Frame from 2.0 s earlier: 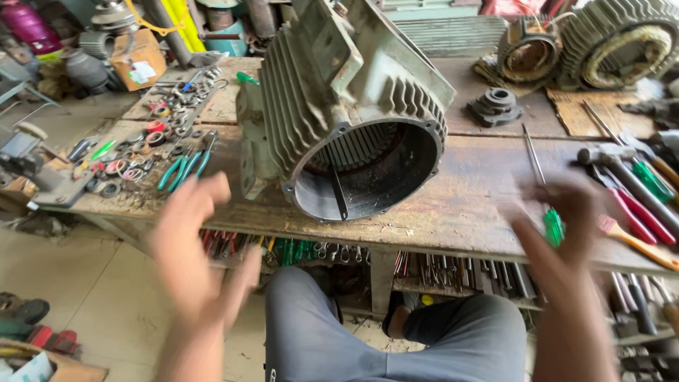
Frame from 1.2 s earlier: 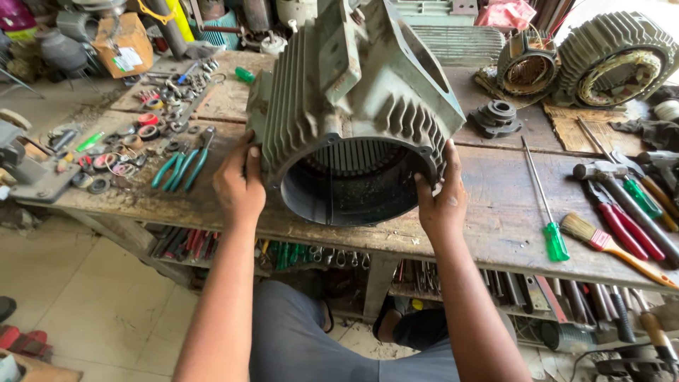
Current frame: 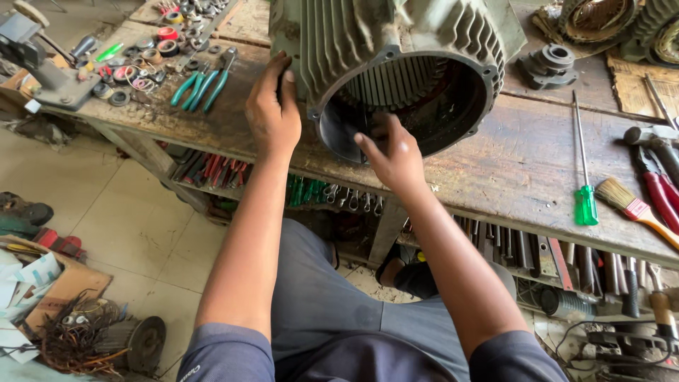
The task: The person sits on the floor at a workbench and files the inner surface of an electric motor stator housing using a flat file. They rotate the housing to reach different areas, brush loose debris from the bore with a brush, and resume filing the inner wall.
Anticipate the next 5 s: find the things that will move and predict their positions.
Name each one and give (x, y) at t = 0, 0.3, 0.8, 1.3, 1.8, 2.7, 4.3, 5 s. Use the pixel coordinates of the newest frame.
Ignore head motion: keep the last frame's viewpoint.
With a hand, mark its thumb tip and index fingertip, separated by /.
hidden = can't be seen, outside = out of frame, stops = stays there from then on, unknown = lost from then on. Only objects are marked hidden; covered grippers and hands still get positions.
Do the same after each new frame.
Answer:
finned grey-green motor stator housing: (393, 55) (382, 34) stops
flat metal file: (366, 120) (368, 117) (365, 125) hidden hidden (357, 106) (360, 117) (361, 115)
left hand: (284, 67)/(284, 48) (317, 141)/(286, 111) (351, 164)/(333, 141) (369, 201)/(368, 192) (365, 201)/(363, 185) (370, 195)/(367, 176) unknown
right hand: (355, 136)/(378, 111) (358, 127)/(365, 83) (373, 175)/(375, 129) (372, 163)/(371, 118) (361, 151)/(363, 111) (365, 155)/(366, 116) (370, 162)/(366, 120) (372, 164)/(366, 119)

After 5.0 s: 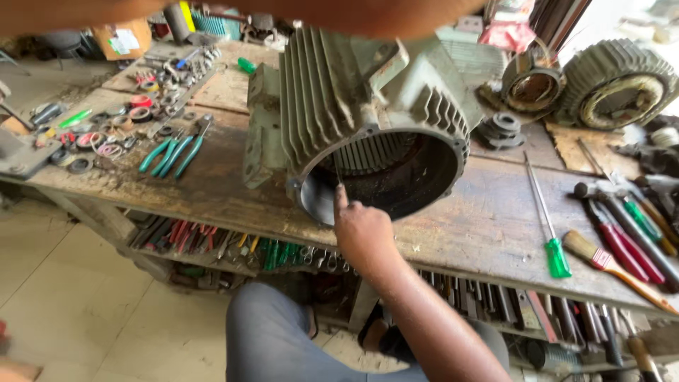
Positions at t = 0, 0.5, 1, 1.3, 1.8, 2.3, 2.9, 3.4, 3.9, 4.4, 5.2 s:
flat metal file: (339, 180) (338, 180) (341, 179) (341, 176) (338, 179) (335, 169) (343, 191) (348, 177) (348, 180) (350, 197) (351, 203)
right hand: (352, 226)/(343, 183) (342, 229)/(345, 184) (346, 221)/(348, 184) (345, 218)/(348, 182) (340, 214)/(340, 179) (341, 206)/(341, 171) (347, 226)/(347, 184) (355, 225)/(354, 184) (355, 226)/(356, 184) (360, 241)/(358, 194) (359, 225)/(354, 193)

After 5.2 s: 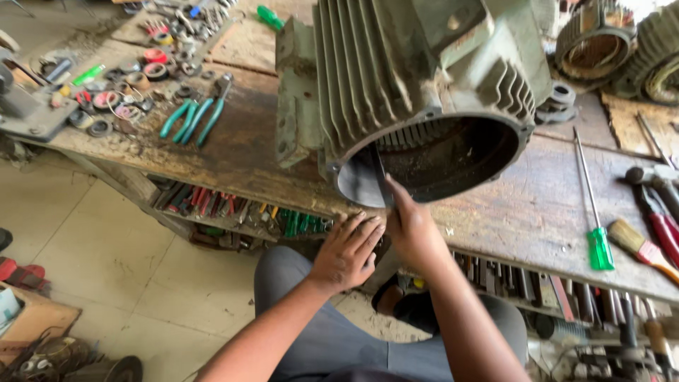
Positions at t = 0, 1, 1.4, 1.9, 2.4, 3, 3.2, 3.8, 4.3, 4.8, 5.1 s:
flat metal file: (383, 178) (377, 182) (368, 175) (371, 171) (372, 169) (373, 173) (370, 166) (370, 166) (367, 159) (371, 172) (374, 170)
left hand: (370, 250)/(377, 227) (354, 226)/(360, 196) (361, 231)/(361, 197) (362, 235)/(357, 202) (345, 243)/(347, 210) (354, 243)/(354, 211) (355, 241)/(353, 210) (355, 243)/(351, 211) (357, 242)/(354, 211) stops
right hand: (390, 203)/(386, 168) (381, 207)/(380, 174) (375, 214)/(374, 186) (378, 201)/(377, 172) (370, 179)/(376, 153) (377, 189)/(378, 163) (374, 179)/(377, 157) (374, 175)/(376, 154) (368, 175)/(372, 153) (370, 180)/(373, 152) (380, 193)/(379, 160)

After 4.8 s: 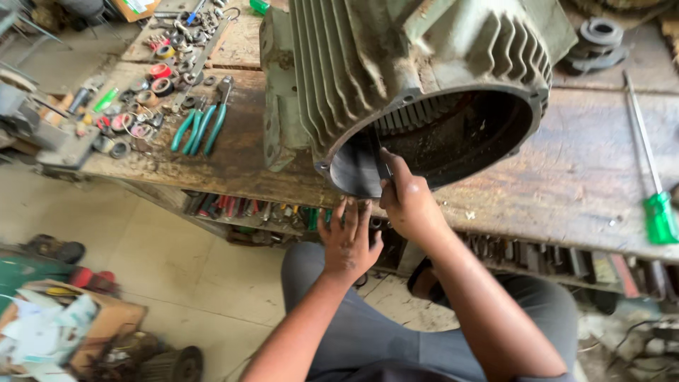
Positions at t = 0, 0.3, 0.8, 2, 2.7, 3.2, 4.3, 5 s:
flat metal file: (379, 157) (384, 154) (388, 142) (373, 139) (385, 153) (380, 143) (371, 146) hidden
left hand: (379, 231)/(369, 200) (381, 231)/(372, 198) (384, 232)/(373, 200) (383, 234)/(372, 201) (385, 235)/(373, 203) (386, 237)/(373, 203) (386, 245)/(356, 207) (377, 241)/(361, 213)
right hand: (380, 166)/(379, 135) (393, 178)/(388, 142) (411, 194)/(399, 145) (389, 174)/(379, 135) (402, 202)/(389, 156) (398, 192)/(389, 145) (378, 206)/(376, 155) (369, 171)/(369, 140)

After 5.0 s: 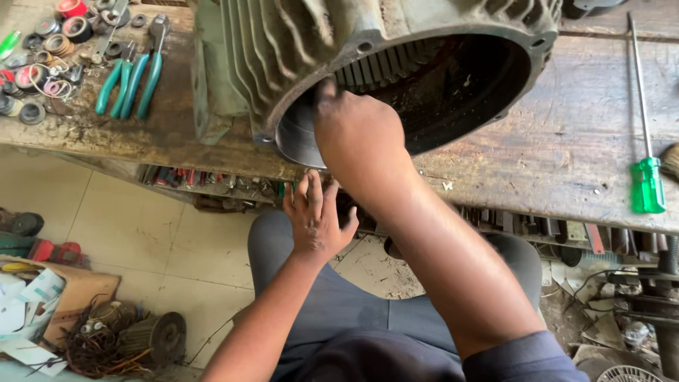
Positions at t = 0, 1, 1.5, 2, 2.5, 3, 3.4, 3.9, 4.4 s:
flat metal file: hidden hidden (342, 147) (337, 114) (339, 91) (336, 72) (342, 91) (347, 102) (340, 87)
right hand: (335, 133)/(334, 95) (361, 169)/(356, 102) (364, 232)/(355, 163) (350, 178)/(337, 110) (345, 147)/(342, 92) (346, 132)/(343, 85) (353, 153)/(349, 99) (360, 168)/(353, 106) (357, 153)/(354, 91)

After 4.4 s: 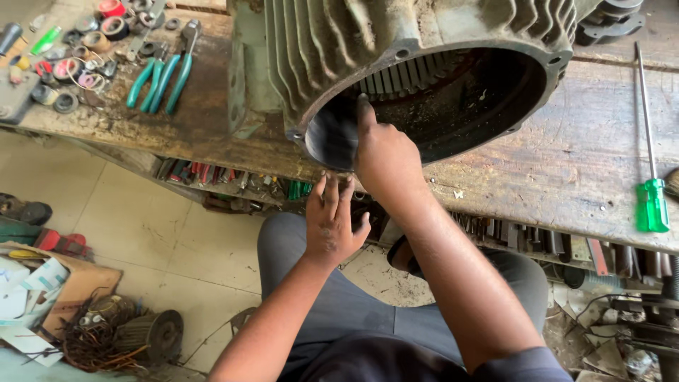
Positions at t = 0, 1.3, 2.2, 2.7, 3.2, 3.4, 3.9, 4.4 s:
flat metal file: (361, 98) (368, 120) (364, 117) (382, 141) (377, 118) (372, 119) (372, 124) (369, 126)
right hand: (373, 161)/(374, 102) (388, 184)/(376, 121) (369, 142)/(372, 111) (408, 197)/(401, 152) (383, 157)/(386, 119) (376, 167)/(385, 127) (378, 174)/(386, 133) (372, 143)/(375, 112)

